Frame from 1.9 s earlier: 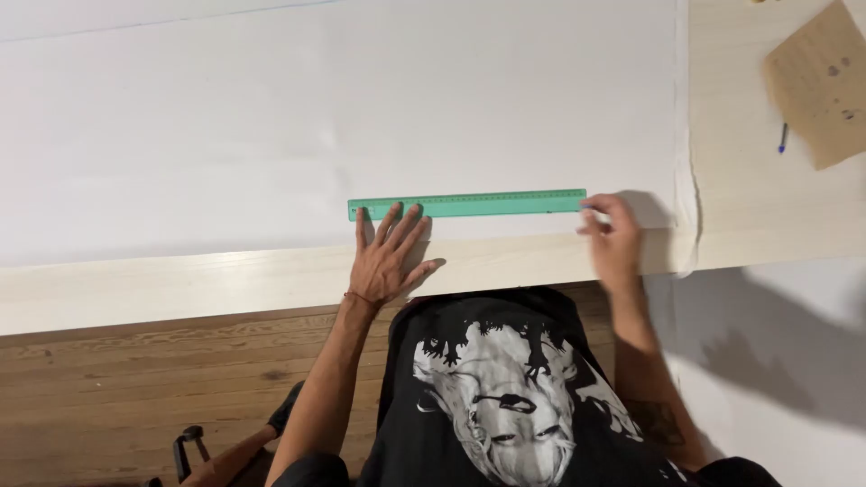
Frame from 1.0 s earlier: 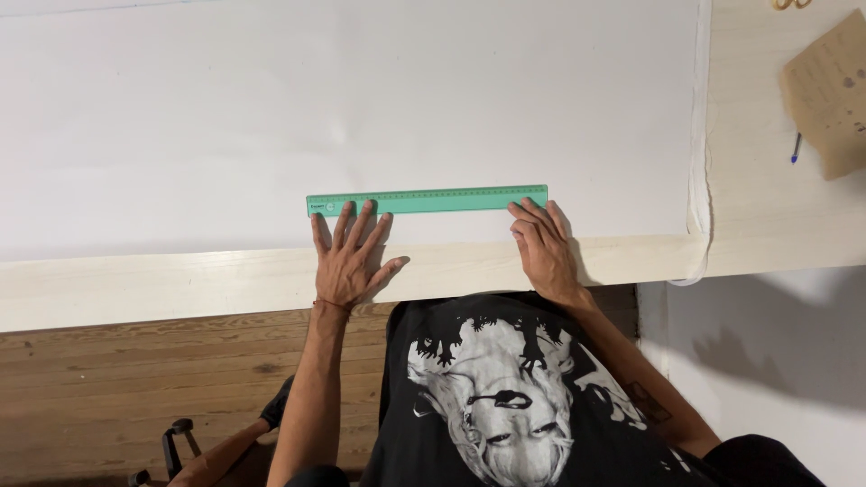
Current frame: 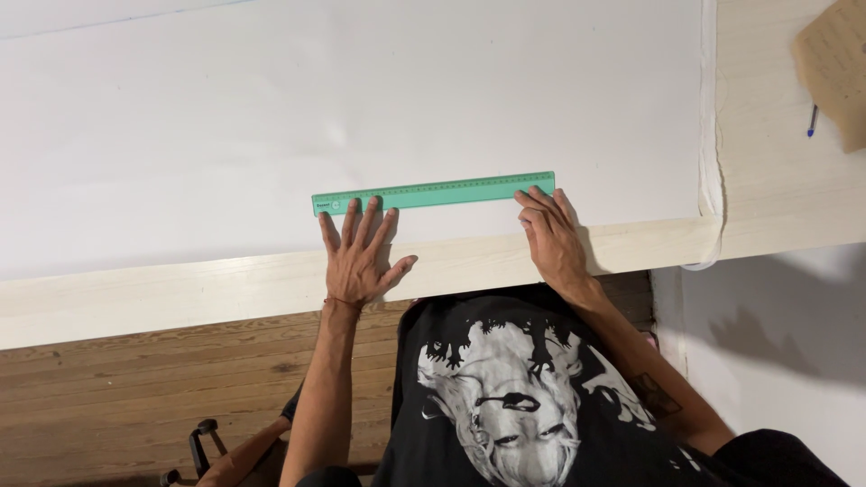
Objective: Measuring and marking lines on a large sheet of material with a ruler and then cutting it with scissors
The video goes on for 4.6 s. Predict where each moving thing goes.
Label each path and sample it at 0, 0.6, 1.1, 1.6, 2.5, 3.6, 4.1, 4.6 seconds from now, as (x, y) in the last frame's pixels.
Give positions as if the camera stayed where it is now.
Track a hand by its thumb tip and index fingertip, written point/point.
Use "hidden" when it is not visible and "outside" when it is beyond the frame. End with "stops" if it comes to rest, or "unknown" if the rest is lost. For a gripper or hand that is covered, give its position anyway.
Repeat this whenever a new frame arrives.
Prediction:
green plastic ruler: (433, 193) (427, 194) (422, 193) (416, 194) (407, 194) (411, 194) (413, 200) (405, 202)
small blue marking chalk: hidden (487, 195) (415, 174) (407, 181) (408, 176) (395, 155) (327, 185) (324, 191)
left hand: (416, 259)/(396, 209) (415, 262)/(396, 208) (408, 259)/(394, 207) (407, 255)/(392, 206) (406, 255)/(388, 205) (410, 259)/(390, 206) (400, 273)/(386, 216) (392, 272)/(381, 220)
right hand: (520, 222)/(521, 219) (482, 197)/(484, 191) (418, 176)/(412, 172) (407, 180)/(404, 175) (409, 174)/(406, 176) (396, 154)/(395, 151) (330, 186)/(326, 180) (323, 194)/(324, 188)

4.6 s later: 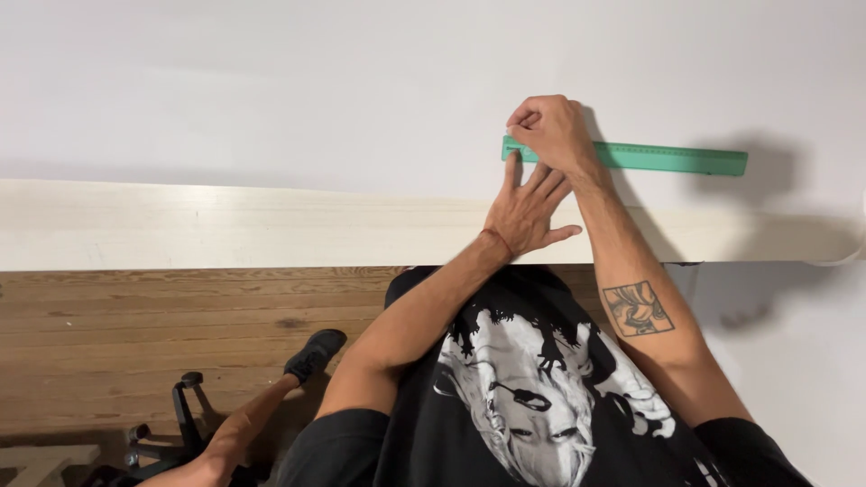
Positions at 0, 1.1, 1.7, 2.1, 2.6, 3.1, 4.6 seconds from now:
green plastic ruler: (624, 156) (620, 155) (626, 153) (631, 156) (603, 158) (487, 150) (439, 139)
small blue marking chalk: (509, 130) (513, 127) (595, 91) (708, 133) (663, 176) hidden hidden
left hand: (584, 230)/(578, 172) (582, 226)/(578, 165) (586, 227)/(586, 164) (589, 231)/(589, 166) (550, 227)/(551, 167) (445, 217)/(434, 161) (409, 198)/(388, 151)
right hand: (510, 133)/(508, 126) (518, 127)/(513, 129) (597, 94)/(600, 82) (711, 135)/(711, 127) (672, 176)/(671, 169) (537, 180)/(534, 178) (517, 180)/(515, 178)

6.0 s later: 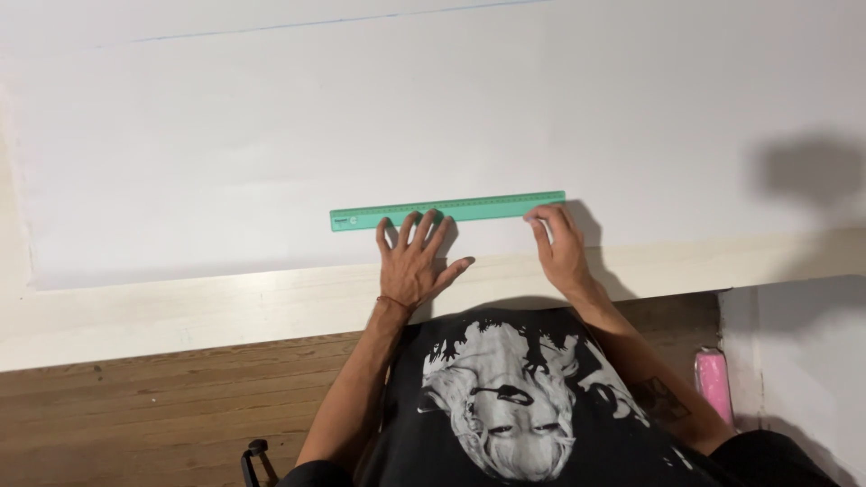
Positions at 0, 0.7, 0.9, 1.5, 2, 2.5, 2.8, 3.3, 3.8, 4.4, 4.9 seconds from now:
small blue marking chalk: (528, 218) (433, 197) (429, 199) (418, 200) (421, 200) (420, 195) (419, 199) (398, 182) (331, 213) stops
left hand: (468, 263)/(450, 218) (459, 271)/(445, 222) (459, 271)/(445, 223) (459, 271)/(443, 224) (459, 270)/(437, 221) (460, 270)/(435, 217) (460, 270)/(434, 218) (464, 276)/(440, 222) (470, 276)/(455, 225) (474, 277)/(459, 244) (476, 277)/(464, 233)
right hand: (532, 219)/(527, 215) (435, 201)/(431, 194) (433, 200)/(428, 195) (424, 204)/(418, 200) (425, 199)/(419, 200) (422, 196)/(419, 196) (424, 201)/(419, 200) (399, 185)/(399, 182) (332, 211)/(331, 204) (348, 206)/(339, 198) (350, 200)/(338, 191)

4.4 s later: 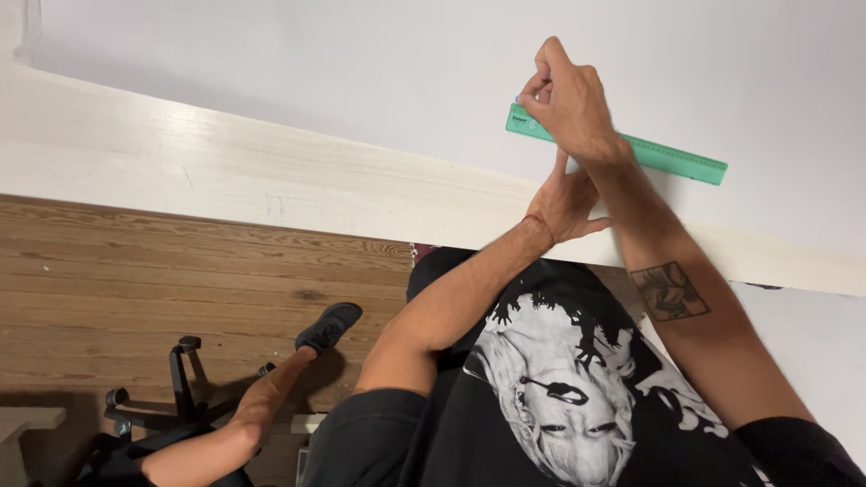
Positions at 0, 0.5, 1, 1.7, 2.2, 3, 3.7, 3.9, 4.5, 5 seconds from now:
green plastic ruler: (617, 145) (616, 142) (615, 138) (612, 138) (624, 140) (463, 106) (438, 85) (438, 83) stops
small blue marking chalk: (518, 99) (518, 93) (516, 92) (694, 102) (780, 137) (590, 172) hidden hidden hidden hidden
left hand: (615, 219)/(592, 180) (616, 219)/(604, 169) (615, 216)/(598, 171) (615, 217)/(626, 150) (615, 210)/(618, 146) (442, 180)/(438, 120) (420, 165)/(418, 99) stops
right hand: (532, 95)/(545, 80) (535, 89)/(546, 72) (535, 85)/(541, 71) (698, 104)/(695, 96) (777, 143)/(782, 137) (595, 170)/(599, 162) (512, 147)/(511, 146) stops

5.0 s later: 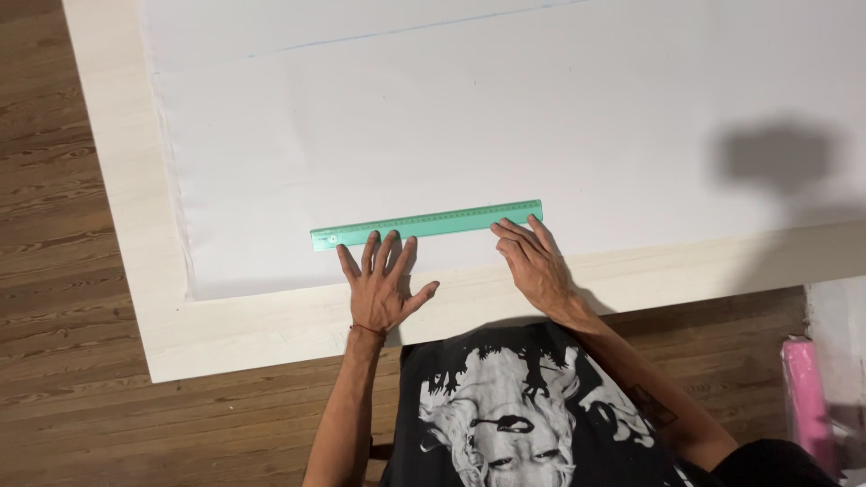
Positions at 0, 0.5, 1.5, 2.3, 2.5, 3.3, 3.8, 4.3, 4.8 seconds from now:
small blue marking chalk: hidden hidden (415, 210) (407, 211) (401, 212) (403, 213) (374, 189) (317, 226) (313, 231)
left hand: (437, 284)/(416, 239) (433, 282)/(415, 238) (428, 295)/(412, 239) (429, 297)/(413, 239) stops
right hand: (498, 248)/(500, 246) (498, 247)/(499, 246) (416, 213)/(413, 206) (412, 214)/(407, 209) (402, 212)/(402, 214) (408, 213)/(404, 214) (375, 190)/(374, 187) (322, 227)/(319, 226) (318, 229)/(314, 233)

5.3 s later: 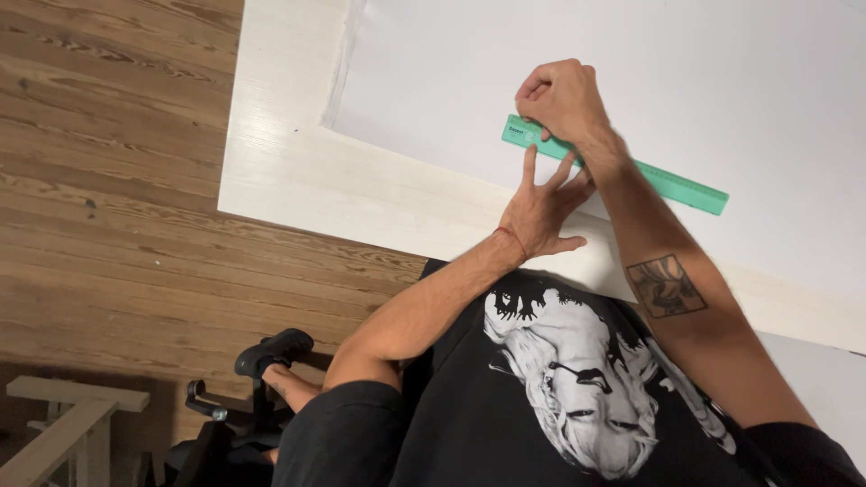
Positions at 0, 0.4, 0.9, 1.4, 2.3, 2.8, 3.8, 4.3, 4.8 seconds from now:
green plastic ruler: (614, 165) (616, 164) (618, 161) (560, 145) (543, 129) (542, 129) (539, 132) stops
small blue marking chalk: (518, 110) (518, 110) (692, 56) (656, 161) hidden hidden hidden hidden hidden
left hand: (587, 244)/(598, 178) (588, 242)/(599, 178) (590, 239)/(604, 170) (532, 220)/(533, 152) (498, 199)/(505, 133) (496, 198)/(502, 131) (486, 205)/(494, 145) (488, 207)/(498, 140) (495, 207)/(502, 140)
right hand: (525, 104)/(516, 106) (525, 103)/(517, 107) (694, 57)/(696, 51) (663, 162)/(660, 153) (544, 174)/(546, 175) (542, 176)/(544, 175) (423, 67)/(422, 64) (433, 72)/(421, 71) (432, 62)/(421, 63)

